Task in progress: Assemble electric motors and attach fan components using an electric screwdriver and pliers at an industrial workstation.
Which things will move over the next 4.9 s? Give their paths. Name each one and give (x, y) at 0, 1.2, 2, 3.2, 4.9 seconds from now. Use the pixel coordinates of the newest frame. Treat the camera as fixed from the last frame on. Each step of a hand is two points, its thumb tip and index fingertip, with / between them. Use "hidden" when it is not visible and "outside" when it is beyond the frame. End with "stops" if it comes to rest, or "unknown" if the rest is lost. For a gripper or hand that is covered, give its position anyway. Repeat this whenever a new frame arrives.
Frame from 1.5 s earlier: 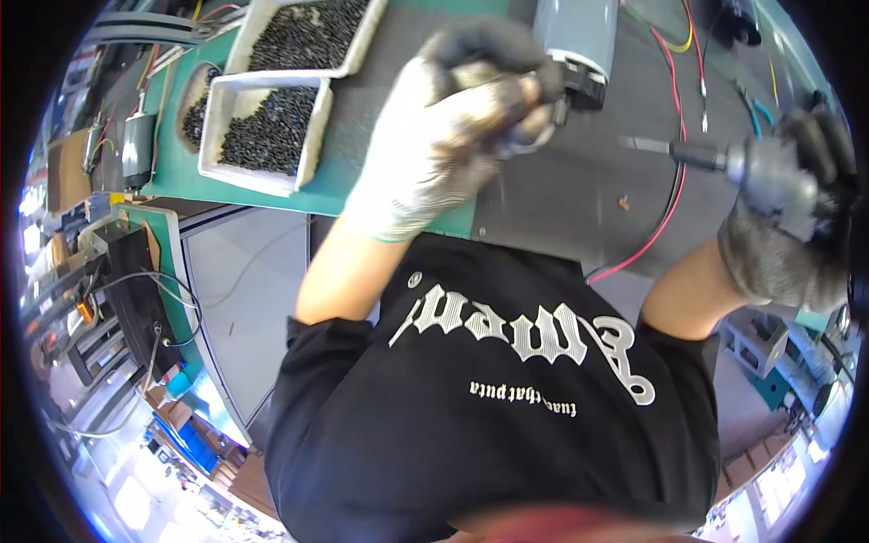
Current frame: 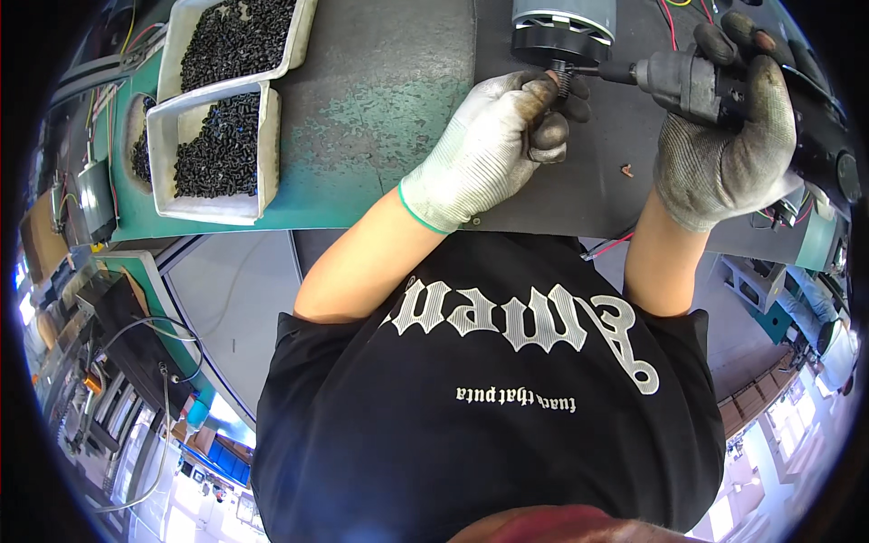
electric screwdriver: (740, 102) (766, 169) (803, 244) (733, 142) (813, 154)
grey electric motor with fan: (562, 19) outside stops
left hand: (544, 70)/(576, 96) (192, 134)/(185, 129) (510, 121)/(522, 79) (536, 70)/(568, 117) (490, 126)/(520, 140)
right hand: (771, 69)/(748, 26) (777, 140)/(782, 115) unknown

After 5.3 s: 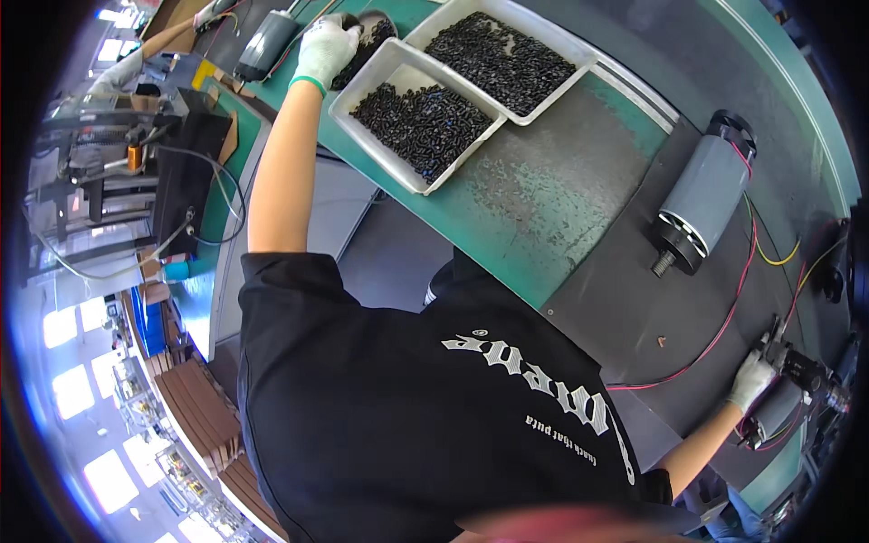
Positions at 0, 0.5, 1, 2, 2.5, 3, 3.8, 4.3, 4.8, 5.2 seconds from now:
blue-handled pliers: (774, 337) (758, 365) (734, 374) (747, 339) (757, 333) (771, 326) (747, 322) (775, 317) (795, 313) (790, 358)
grey electric motor with fan: (706, 190) (706, 190) (706, 190) (706, 190) (706, 190) (706, 190) (706, 190) (706, 190) (698, 252) (738, 305)
left hand: (358, 26)/(351, 22) (367, 17)/(354, 18) (351, 23)/(352, 18) (360, 30)/(362, 25) (334, 20)/(339, 16) (703, 287)/(709, 279) (709, 239)/(717, 240) (770, 140)/(740, 115) (794, 236)/(765, 132) (695, 367)/(800, 280)
right hand: (766, 339)/(783, 326) (751, 390)/(764, 388) (761, 416)/(771, 371) (754, 369)/(756, 330) (746, 349)/(754, 318) (719, 297)/(729, 280) (736, 329)/(776, 294) (794, 225)/(797, 221) (770, 330)/(774, 282) (776, 434)/(806, 385)

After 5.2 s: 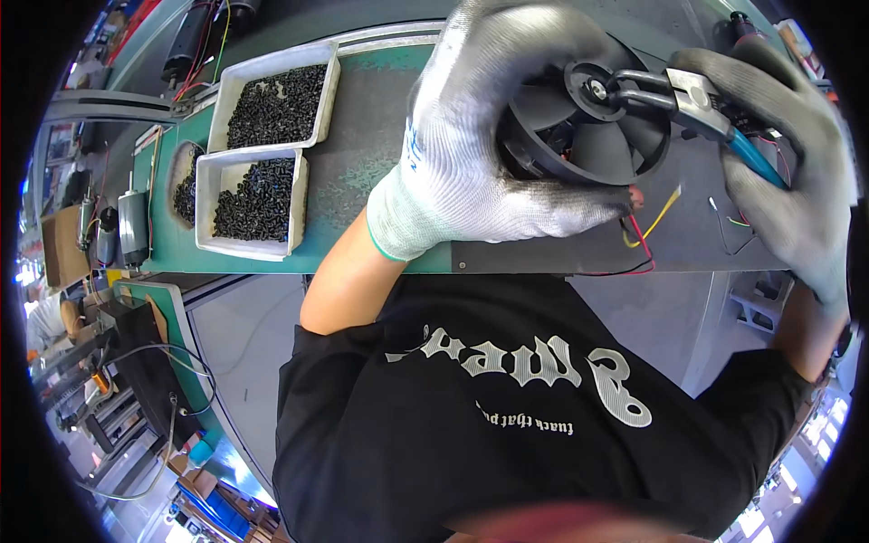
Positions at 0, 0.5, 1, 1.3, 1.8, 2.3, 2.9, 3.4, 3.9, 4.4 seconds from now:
electric screwdriver: (751, 103) (751, 103) (751, 103) (751, 103) (751, 103) (751, 103) (751, 103) (751, 103) (744, 98) (735, 154)
blue-handled pliers: (703, 109) (647, 50) hidden hidden hidden (614, 54) stops
grey electric motor with fan: (584, 115) (575, 167) (590, 85) (602, 117) outside outside stops
grey electric motor with fan: (242, 7) (242, 7) (242, 7) (242, 7) (242, 7) (242, 7) outside (476, 59) (472, 69) (472, 69)
left hand: (593, 208)/(596, 21) (581, 266)/(596, 100) (466, 136)/(462, 130) (514, 192)/(508, 195) (469, 214)/(472, 214) (403, 256)/(389, 245) (400, 254)/(386, 241) (263, 112)/(267, 105) (248, 114)/(237, 92) (396, 173)/(420, 135)
right hand: (764, 187)/(749, 116) (636, 60)/(649, 23) (638, 75)/(595, 45) (691, 90)/(640, 52) outside outside outside (510, 157)/(513, 157) (736, 97)/(733, 69) (751, 148)/(741, 85)

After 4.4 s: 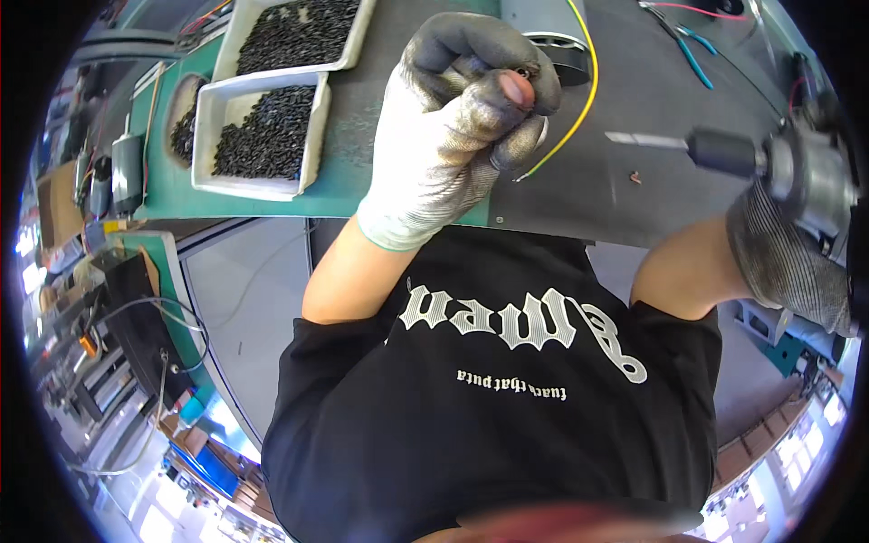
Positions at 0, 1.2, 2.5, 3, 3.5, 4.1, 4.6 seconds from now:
electric screwdriver: (808, 183) (718, 91) (702, 77) (757, 155) (750, 162) (767, 170) (720, 160)
grey electric motor with fan: (550, 27) (556, 63) (560, 41) (552, 18) stops
left hand: (498, 92)/(524, 59) (555, 98)/(577, 112) (582, 101)/(583, 130) (255, 98)/(241, 84) (254, 100)/(235, 95) (558, 134)/(586, 128) (559, 135)/(597, 159)
right hand: (819, 183)/(820, 125) (769, 103)/(750, 63) (724, 50)/(724, 25) (773, 146)/(769, 122) (762, 143)/(757, 122) (804, 180)/(793, 138) (762, 124)/(752, 84)

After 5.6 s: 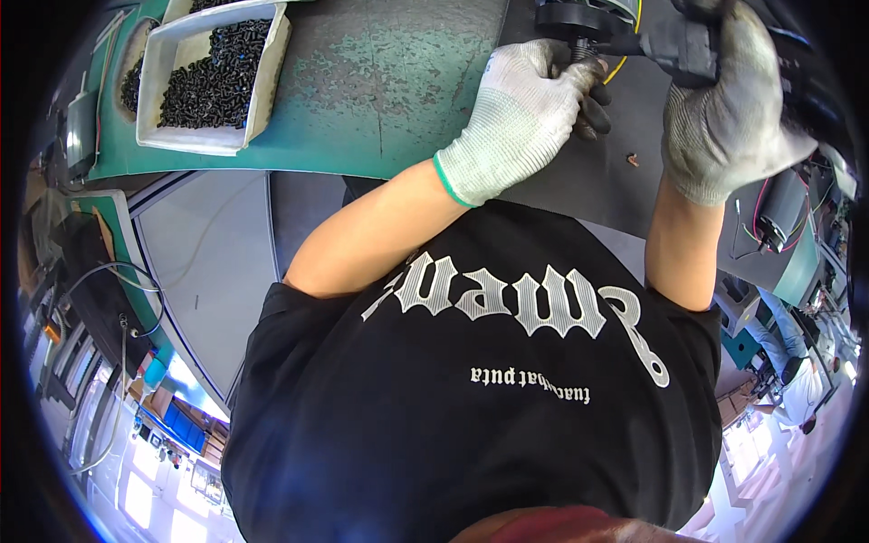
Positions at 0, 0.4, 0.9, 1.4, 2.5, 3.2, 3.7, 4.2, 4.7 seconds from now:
electric screwdriver: (733, 65) (825, 178) (836, 156) stops
blue-handled pliers: (716, 42) (716, 42) (716, 42) (716, 42) (787, 125) (794, 109) (782, 76) (802, 90) (759, 50)
grey electric motor with fan: (587, 16) outside outside stops
left hand: (600, 69)/(598, 84) (560, 65)/(573, 77) (134, 52)/(130, 54) (149, 48)/(144, 49) outside unknown

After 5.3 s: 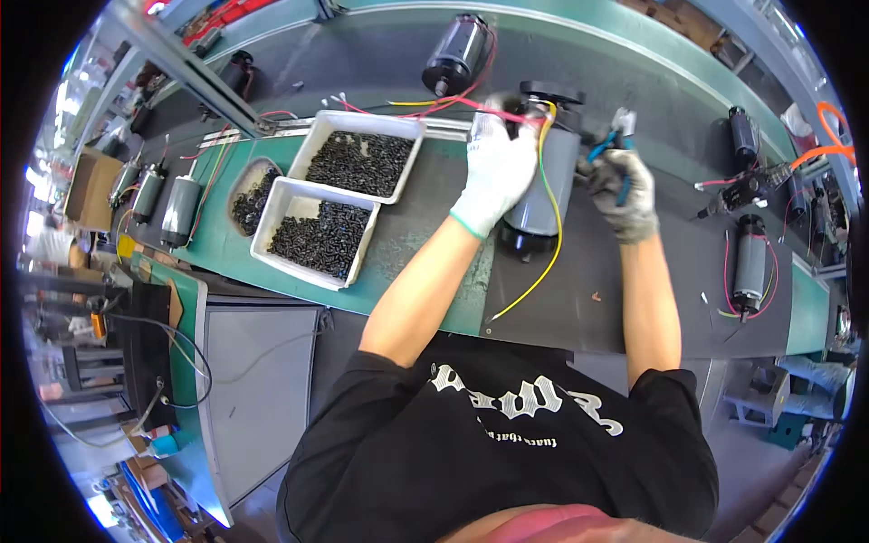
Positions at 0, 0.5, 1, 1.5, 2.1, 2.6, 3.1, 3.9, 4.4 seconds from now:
electric screwdriver: (750, 189) (750, 189) (750, 189) (750, 189) (750, 189) (750, 189) (750, 189) (747, 197) (708, 193)
blue-handled pliers: (618, 138) (679, 223) (693, 163) (648, 180) stops
grey electric motor with fan: (543, 174) (584, 221) (583, 226) (620, 207) (668, 105) (668, 105) (668, 105) (668, 105) hidden
grey electric motor with fan: (458, 54) (458, 54) (458, 54) (458, 54) (458, 54) (449, 80) (485, 163) (544, 178) (544, 178)
left hand: (538, 119)/(516, 107) (577, 284)/(600, 158) (569, 280)/(578, 198) (641, 252)/(667, 210) (431, 317)/(449, 313) (575, 141)/(572, 135) (335, 131)/(326, 123) (390, 135)/(395, 138) (517, 216)/(532, 202)
right hand: (614, 156)/(601, 134) (689, 242)/(676, 187) (696, 167)/(700, 142) (603, 180)/(622, 150) (497, 65)/(506, 54) (518, 56)/(528, 79) (525, 246)/(522, 248) (757, 176)/(750, 160) (775, 208)/(745, 178)

